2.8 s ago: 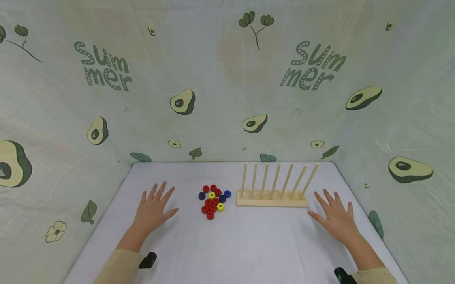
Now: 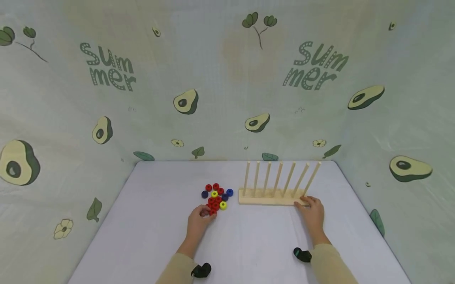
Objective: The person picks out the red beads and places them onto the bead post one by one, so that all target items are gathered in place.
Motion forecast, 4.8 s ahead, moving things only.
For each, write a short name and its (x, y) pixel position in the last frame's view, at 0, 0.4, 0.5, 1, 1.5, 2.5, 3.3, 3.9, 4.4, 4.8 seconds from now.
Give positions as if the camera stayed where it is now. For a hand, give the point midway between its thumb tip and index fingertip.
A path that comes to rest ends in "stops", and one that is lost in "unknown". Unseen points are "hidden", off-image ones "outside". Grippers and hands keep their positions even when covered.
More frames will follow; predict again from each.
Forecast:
red bead: (213, 212) (214, 214) (214, 214) (214, 215) (214, 214) (238, 192) (264, 180) (280, 172) (286, 163) (284, 159)
left hand: (214, 216) (214, 218) (215, 219) (215, 219) (214, 218) (239, 195) (266, 183) (283, 175) (289, 165) (287, 163)

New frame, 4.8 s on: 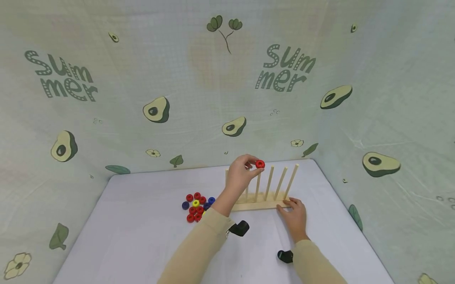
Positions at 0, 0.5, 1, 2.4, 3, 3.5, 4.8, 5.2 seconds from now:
red bead: (260, 164) (261, 165) (260, 166) (259, 171) (254, 199) stops
left hand: (264, 167) (263, 167) (263, 168) (262, 171) (262, 171) (255, 176) (209, 194) (198, 200)

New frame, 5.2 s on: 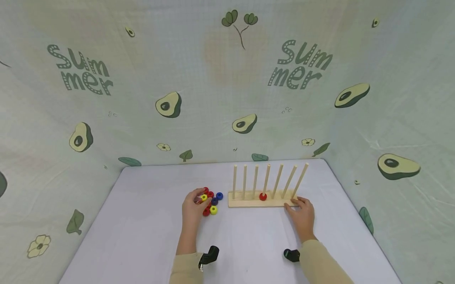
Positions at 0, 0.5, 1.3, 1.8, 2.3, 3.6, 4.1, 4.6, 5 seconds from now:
red bead: (199, 212) (199, 212) (199, 212) (198, 211) (198, 212) (204, 191) (213, 181) (231, 177) (243, 169)
left hand: (208, 196) (200, 205) (199, 213) (199, 215) (198, 215) (206, 193) (216, 182) (233, 178) (244, 169)

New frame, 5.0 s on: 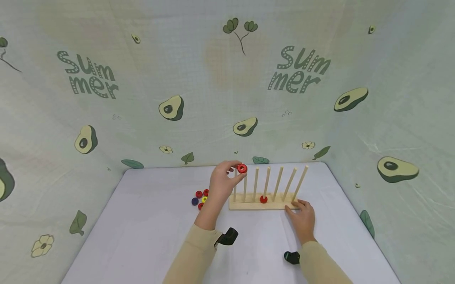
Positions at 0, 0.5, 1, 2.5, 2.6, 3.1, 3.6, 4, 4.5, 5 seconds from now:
red bead: (242, 169) (251, 160) (262, 157) (269, 164) (269, 164) (269, 166) (269, 167) (268, 168) (264, 196) (264, 196)
left hand: (245, 170) (254, 163) (265, 159) (272, 165) (272, 166) (272, 167) (272, 168) (272, 168) (272, 170) (269, 166)

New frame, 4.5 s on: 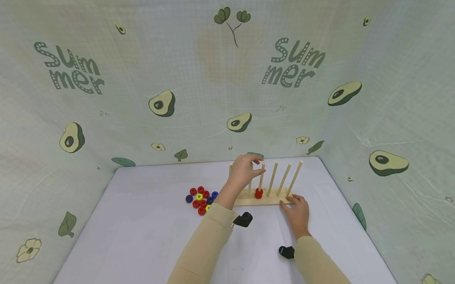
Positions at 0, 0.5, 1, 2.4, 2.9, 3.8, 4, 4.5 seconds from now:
left hand: (267, 166) (264, 163) (250, 166) (214, 189) (209, 200) (204, 211) stops

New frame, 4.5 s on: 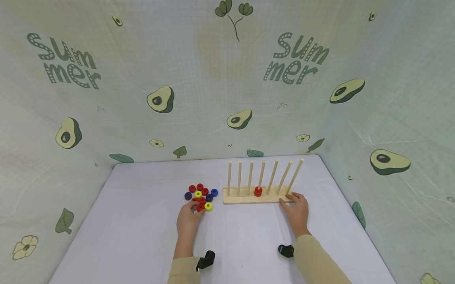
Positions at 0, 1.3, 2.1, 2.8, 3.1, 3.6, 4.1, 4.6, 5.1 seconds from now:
red bead: (200, 207) (202, 203) (207, 190) (217, 182) (223, 179) (235, 175) (248, 176) (258, 171) (262, 165)
left hand: (201, 211) (202, 205) (207, 190) (216, 181) (223, 179) (237, 175) (250, 176) (260, 171) (265, 166)

